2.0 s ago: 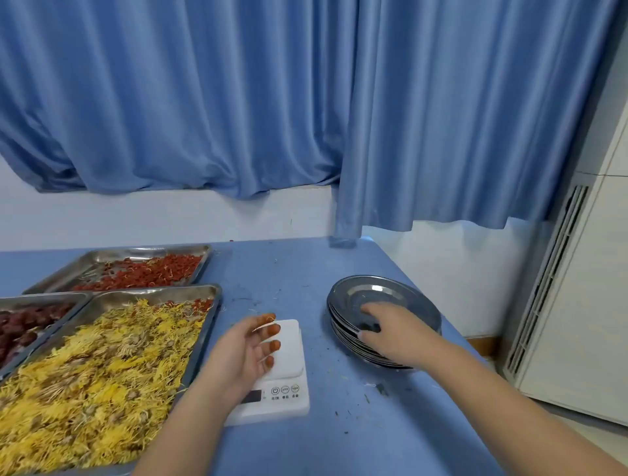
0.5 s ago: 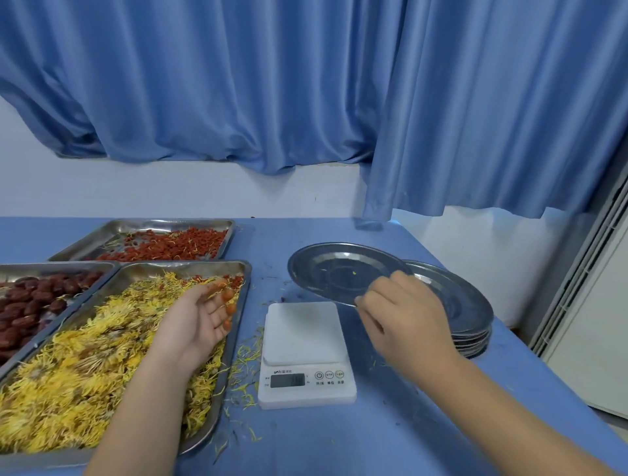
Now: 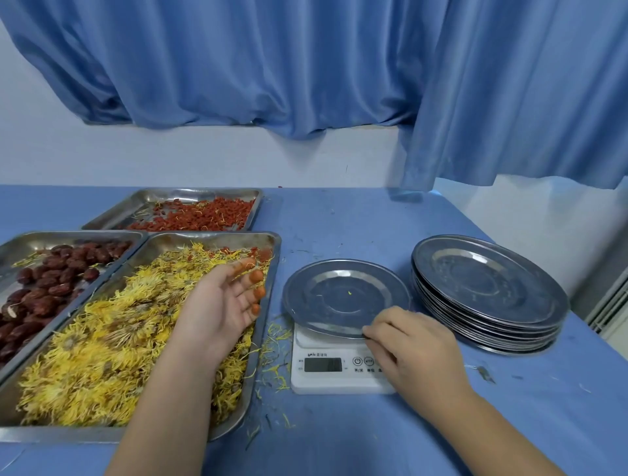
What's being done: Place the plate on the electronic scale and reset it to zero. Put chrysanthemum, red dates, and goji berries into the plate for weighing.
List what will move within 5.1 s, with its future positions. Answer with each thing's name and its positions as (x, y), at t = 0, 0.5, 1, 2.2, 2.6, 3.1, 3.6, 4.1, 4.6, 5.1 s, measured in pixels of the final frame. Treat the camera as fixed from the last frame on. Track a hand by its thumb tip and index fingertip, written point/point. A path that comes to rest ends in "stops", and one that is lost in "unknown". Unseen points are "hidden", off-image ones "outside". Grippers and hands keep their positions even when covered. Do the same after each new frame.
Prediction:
pale dried chrysanthemum flower: hidden hidden hidden hidden hidden (203, 279) (255, 248) (320, 294) stops
left hand: (240, 265)/(253, 259) (241, 270)/(254, 266) (238, 271)/(253, 266) (203, 255)/(226, 254) (149, 253)/(163, 264) (199, 289)/(214, 271) (255, 242)/(266, 234) (323, 280)/(324, 265) (191, 269)/(205, 265) (41, 303)/(59, 289)
right hand: (373, 330)/(371, 335) (393, 371)/(399, 384) (377, 383)/(377, 364) (395, 358)/(392, 365) (370, 319)/(359, 316) (377, 325)/(366, 325) (390, 312)/(385, 314) (385, 319)/(376, 319) (253, 326)/(245, 339) (240, 346)/(246, 362)

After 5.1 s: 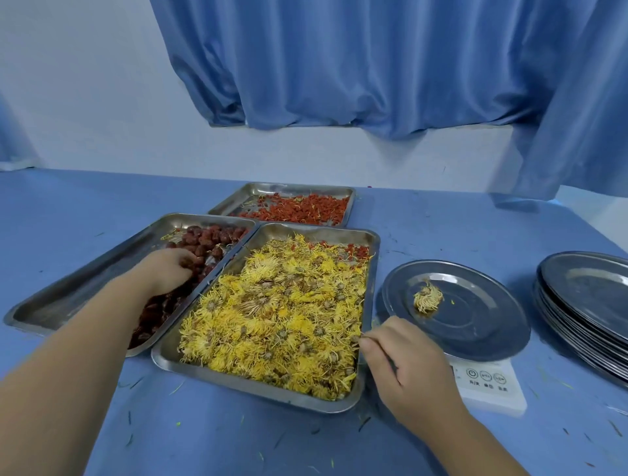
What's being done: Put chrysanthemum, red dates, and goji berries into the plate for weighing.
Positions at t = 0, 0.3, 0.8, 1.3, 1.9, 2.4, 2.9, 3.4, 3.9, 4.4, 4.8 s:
dried red date: (190, 265) (193, 264) (308, 257) (408, 291) (409, 301) stops
pinch of red goji berries: hidden hidden hidden hidden hidden hidden hidden hidden (329, 227) (327, 212) (379, 206)
left hand: (187, 271)/(197, 261) (192, 268)/(197, 256) (318, 262)/(325, 248) (428, 297)/(420, 276) (343, 247)/(345, 242) (317, 200)/(317, 201) (335, 217)/(335, 218) (330, 225)/(337, 226) (322, 222)/(332, 229) (329, 210)/(333, 209) (380, 200)/(384, 197)
right hand: (364, 333)/(363, 350) (371, 329)/(379, 361) (469, 332)/(473, 369) (505, 364)/(529, 407) (435, 241)/(443, 259) (432, 234)/(441, 251) (440, 227)/(440, 241) (439, 226)/(439, 243) (435, 224)/(445, 242) (444, 214)/(457, 236) (487, 198)/(486, 215)

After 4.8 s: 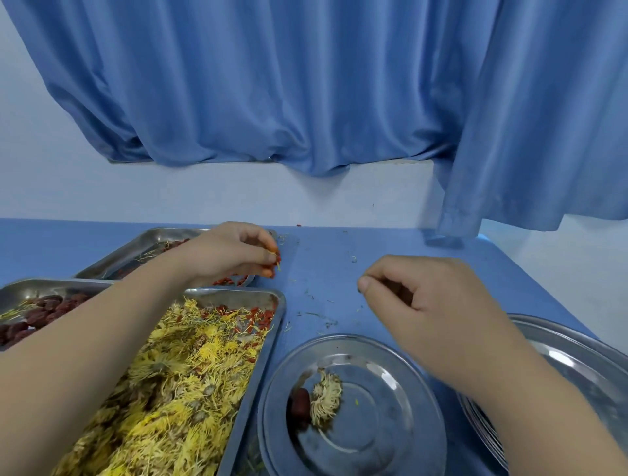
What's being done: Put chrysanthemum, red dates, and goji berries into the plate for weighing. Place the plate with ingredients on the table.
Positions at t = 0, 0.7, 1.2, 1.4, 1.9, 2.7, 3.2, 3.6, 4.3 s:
round steel plate: (351, 417) (351, 417) (351, 417) (351, 417) (351, 417) (351, 417) (351, 417) (346, 413) (327, 319)
pale dried chrysanthemum flower: (326, 398) (326, 398) (326, 398) (326, 398) (326, 398) (326, 398) (326, 398) (326, 398) (302, 313)
dried red date: (300, 404) (300, 404) (300, 404) (300, 404) (300, 404) (300, 404) (300, 404) (300, 404) (278, 315)
pinch of red goji berries: (274, 265) (382, 410) (379, 412) (378, 411) (378, 417) (380, 421) (380, 421) (380, 421) (343, 327)
left hand: (271, 259)/(275, 256) (402, 361)/(403, 363) (370, 352)/(394, 357) (354, 372)/(384, 361) (363, 362)/(384, 355) (370, 374)/(391, 354) (362, 354)/(384, 347) (309, 287)/(337, 295) (193, 240)/(206, 236)
right hand: (363, 279)/(370, 299) (446, 470)/outside (447, 472)/outside (446, 470)/outside (442, 463)/outside (441, 464)/outside (434, 457)/outside (433, 464)/(447, 472) (379, 354)/(388, 358)

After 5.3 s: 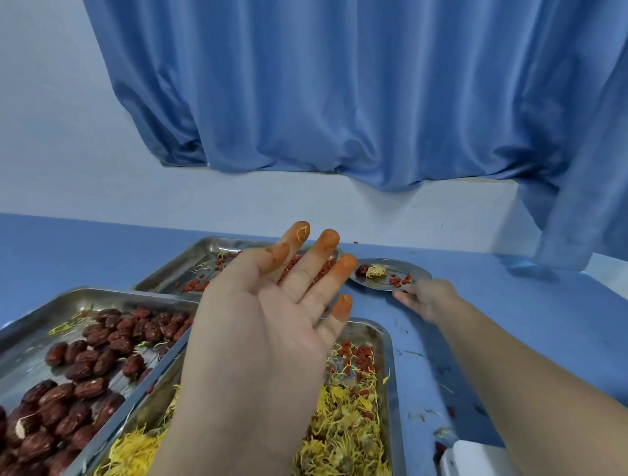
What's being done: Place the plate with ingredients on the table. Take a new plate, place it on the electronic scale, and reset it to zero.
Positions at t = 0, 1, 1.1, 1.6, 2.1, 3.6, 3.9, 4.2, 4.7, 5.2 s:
round steel plate: (390, 275) (397, 252) (379, 254) stops
pale dried chrysanthemum flower: (376, 272) (373, 252) stops
dried red date: (362, 271) hidden hidden (363, 249) stops
pinch of red goji berries: (399, 281) hidden hidden (391, 261) stops
left hand: (284, 245)/(313, 226) (342, 236)/(372, 215) (349, 235)/(387, 213) (554, 364)/(597, 349) (478, 434)/(504, 430) (403, 436)/(432, 434) (403, 438)/(432, 436) (416, 437)/(445, 441) (428, 432)/(458, 440) (512, 451)/(535, 454)
right hand: (405, 291)/(410, 285) (393, 249)/(380, 251) (418, 244)/(409, 244) outside outside outside outside outside outside outside

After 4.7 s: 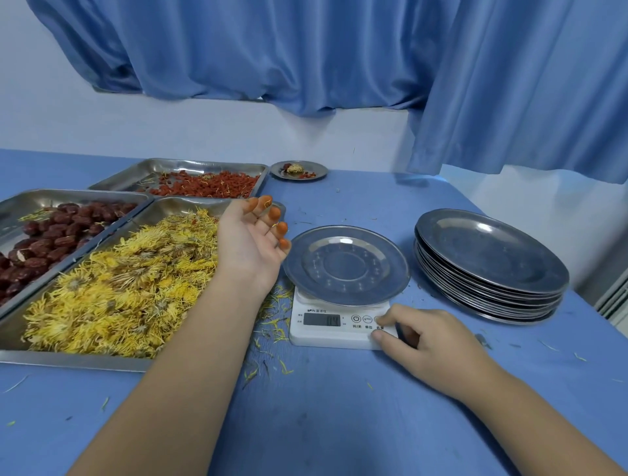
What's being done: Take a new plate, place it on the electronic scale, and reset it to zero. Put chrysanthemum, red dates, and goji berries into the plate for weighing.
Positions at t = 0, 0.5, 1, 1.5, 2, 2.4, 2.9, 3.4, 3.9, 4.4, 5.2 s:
yellow dried chrysanthemum flower: hidden hidden hidden (163, 240) (152, 217) (308, 243) (324, 253) stops
dried red date: hidden hidden hidden hidden hidden hidden hidden hidden (69, 238) (69, 237) (310, 255)
left hand: (261, 203)/(272, 203) (295, 205)/(305, 206) (286, 207)/(295, 209) (164, 245)/(166, 224) (162, 197)/(173, 188) (334, 225)/(335, 211) (351, 199)/(352, 213) (218, 209)/(230, 207) (50, 242)/(85, 225) (74, 244)/(79, 232) (315, 255)/(319, 244)
right hand: (378, 337)/(380, 328) (381, 327)/(387, 322) (382, 305)/(416, 327) (368, 289)/(410, 308) (379, 283)/(423, 304) (390, 273)/(431, 298) (384, 275)/(423, 301) (266, 280)/(269, 291) (264, 299)/(260, 295) (280, 286)/(275, 296) (373, 235)/(363, 239)

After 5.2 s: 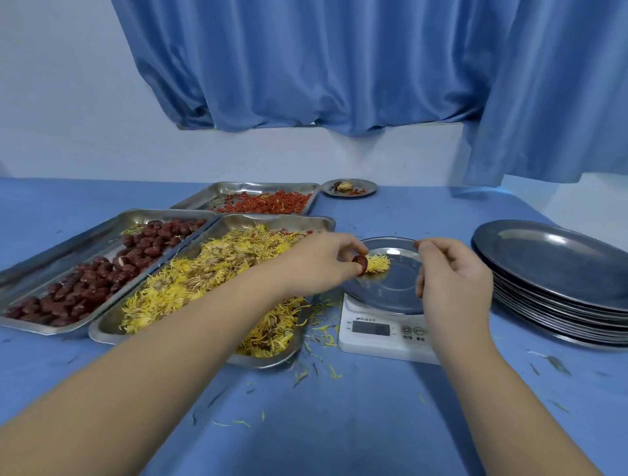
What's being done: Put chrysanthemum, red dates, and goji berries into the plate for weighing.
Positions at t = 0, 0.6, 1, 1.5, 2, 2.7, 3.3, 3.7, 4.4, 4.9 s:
dried red date: (359, 264) (403, 283) stops
pinch of red goji berries: hidden hidden hidden hidden hidden hidden (287, 217) (285, 203) (296, 189) (385, 208)
left hand: (364, 264)/(368, 254) (363, 252)/(364, 255) (296, 207)/(302, 209) (279, 198)/(281, 205) (289, 211)/(296, 221) (284, 212)/(291, 217) (285, 214)/(286, 219) (280, 205)/(285, 202) (296, 190)/(300, 185) (380, 207)/(389, 198)
right hand: (423, 243)/(412, 246) (423, 250)/(412, 257) (398, 175)/(389, 189) (382, 192)/(383, 207) (382, 184)/(380, 198) (386, 180)/(383, 192) (387, 181)/(384, 194) (387, 179)/(383, 193) (389, 171)/(386, 184) (445, 165)/(440, 181)

